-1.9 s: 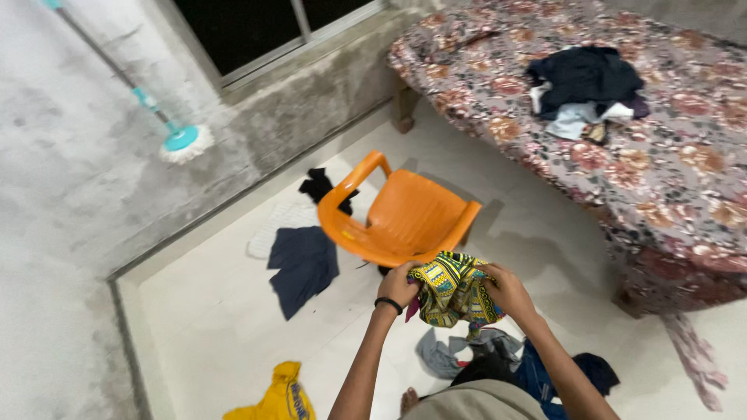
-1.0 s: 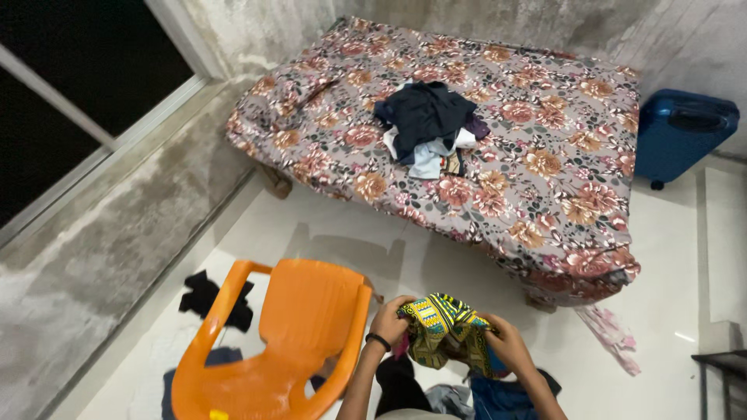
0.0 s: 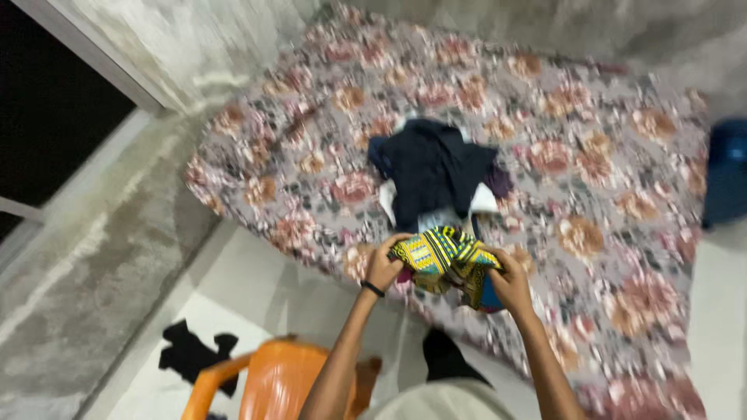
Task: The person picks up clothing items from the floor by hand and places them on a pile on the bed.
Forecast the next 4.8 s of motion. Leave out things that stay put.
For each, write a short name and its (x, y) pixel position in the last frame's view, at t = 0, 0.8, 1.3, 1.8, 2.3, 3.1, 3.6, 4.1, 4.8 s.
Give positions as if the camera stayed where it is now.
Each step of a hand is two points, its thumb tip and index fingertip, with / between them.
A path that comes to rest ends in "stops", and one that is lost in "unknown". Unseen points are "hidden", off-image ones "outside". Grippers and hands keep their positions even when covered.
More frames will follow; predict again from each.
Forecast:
yellow patterned garment: (447, 262) (441, 148) stops
left hand: (399, 261)/(410, 240) (406, 189)/(394, 166) (418, 212)/(419, 184) (453, 255)/(467, 228) (513, 361)/(542, 342) outside outside outside outside
right hand: (490, 270)/(483, 249) (458, 199)/(466, 178) (452, 227)/(469, 207) (491, 305)/(521, 290) outside outside outside outside outside

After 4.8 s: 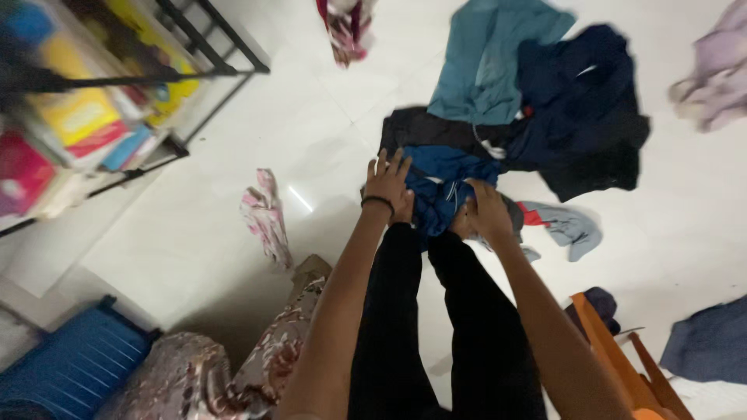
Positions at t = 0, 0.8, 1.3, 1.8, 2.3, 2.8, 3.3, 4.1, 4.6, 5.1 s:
black garment: (438, 128) (443, 143) (493, 209) outside outside outside outside outside outside outside
left hand: (405, 191)/(406, 156) (399, 152)/(411, 137) (412, 243)/(431, 208) outside/(417, 391) outside/(377, 387) outside outside outside outside outside
right hand: (468, 200)/(470, 178) (473, 160)/(462, 143) (572, 246)/(563, 214) outside outside/(449, 352) outside/(437, 405) outside outside outside outside

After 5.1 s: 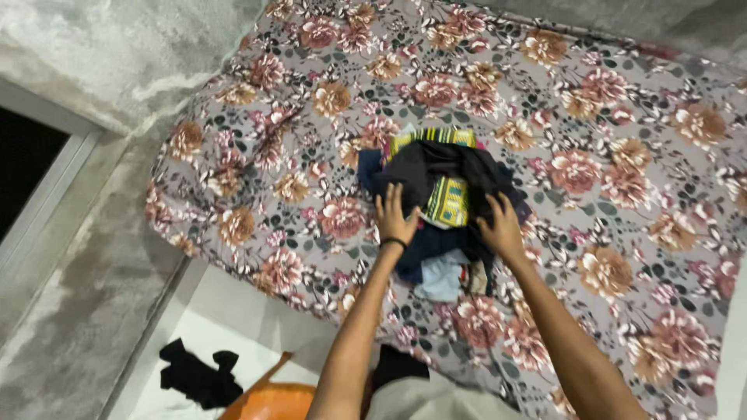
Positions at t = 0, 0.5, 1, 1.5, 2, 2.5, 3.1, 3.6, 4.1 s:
left hand: (419, 209)/(398, 181) (423, 228)/(414, 196) (426, 274)/(419, 239) (482, 332)/(485, 297) (554, 399)/(592, 384) outside outside outside outside
right hand: (476, 220)/(488, 192) (449, 225)/(465, 199) (469, 276)/(479, 247) (533, 384)/(555, 356) outside outside outside outside outside

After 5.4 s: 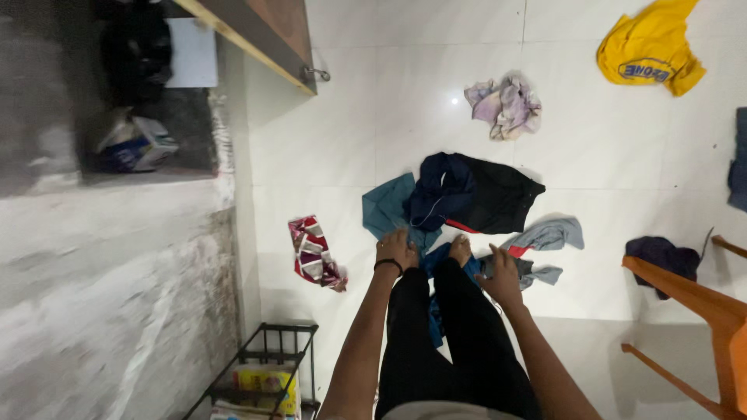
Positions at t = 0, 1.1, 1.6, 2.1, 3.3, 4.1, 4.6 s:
navy drawstring shorts: (441, 190) (438, 200) (450, 222) (536, 242) outside outside outside
left hand: (411, 249)/(405, 224) (417, 211)/(419, 202) (412, 228)/(412, 206) (475, 234)/(490, 209) outside outside outside
right hand: (474, 276)/(491, 240) (456, 202)/(447, 192) (478, 235)/(485, 214) (566, 274)/(579, 242) outside outside outside

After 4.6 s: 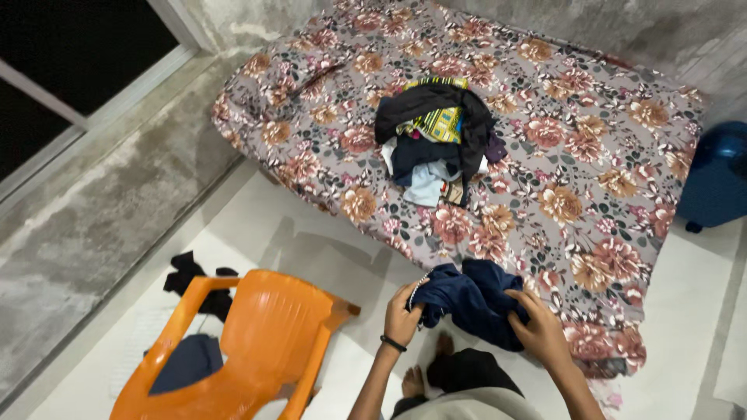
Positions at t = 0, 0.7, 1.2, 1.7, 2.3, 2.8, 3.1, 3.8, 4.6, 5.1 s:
navy drawstring shorts: (469, 301) (445, 154) (442, 100) (435, 104) stops
left hand: (422, 298)/(424, 278) (413, 157)/(412, 143) (412, 115)/(404, 91) (403, 135)/(404, 109) (428, 198)/(438, 180) (485, 261)/(512, 252) (470, 312)/(504, 321) (514, 365)/(547, 381) outside outside
right hand: (510, 314)/(508, 291) (479, 153)/(475, 136) (463, 112)/(464, 92) (438, 150)/(452, 127) (467, 231)/(494, 219) (478, 326)/(501, 345) (421, 355)/(435, 384) (396, 412)/outside outside outside

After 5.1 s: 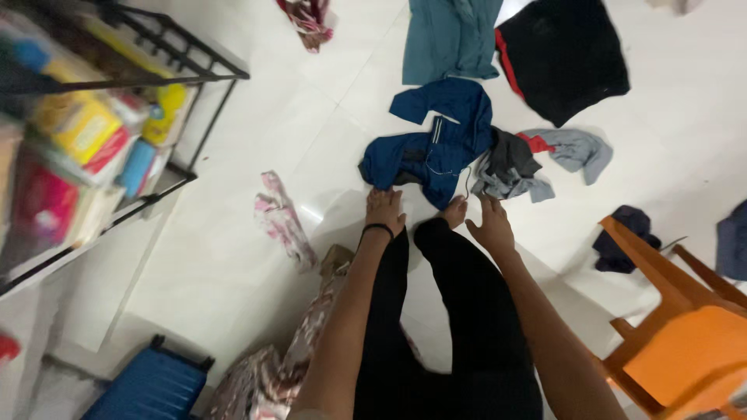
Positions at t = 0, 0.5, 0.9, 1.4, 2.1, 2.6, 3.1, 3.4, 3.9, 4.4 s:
bright blue shorts with white stripes: (434, 142) (434, 142) (431, 142) (468, 217) (704, 319) outside outside outside outside outside
left hand: (400, 215)/(397, 188) (417, 186)/(425, 162) (410, 208)/(411, 177) (422, 221)/(435, 171) (592, 244)/(588, 235) (691, 345)/(670, 335) outside outside outside outside
right hand: (468, 223)/(480, 192) (448, 184)/(437, 158) (454, 180)/(446, 163) (505, 260)/(504, 233) outside outside outside outside outside outside

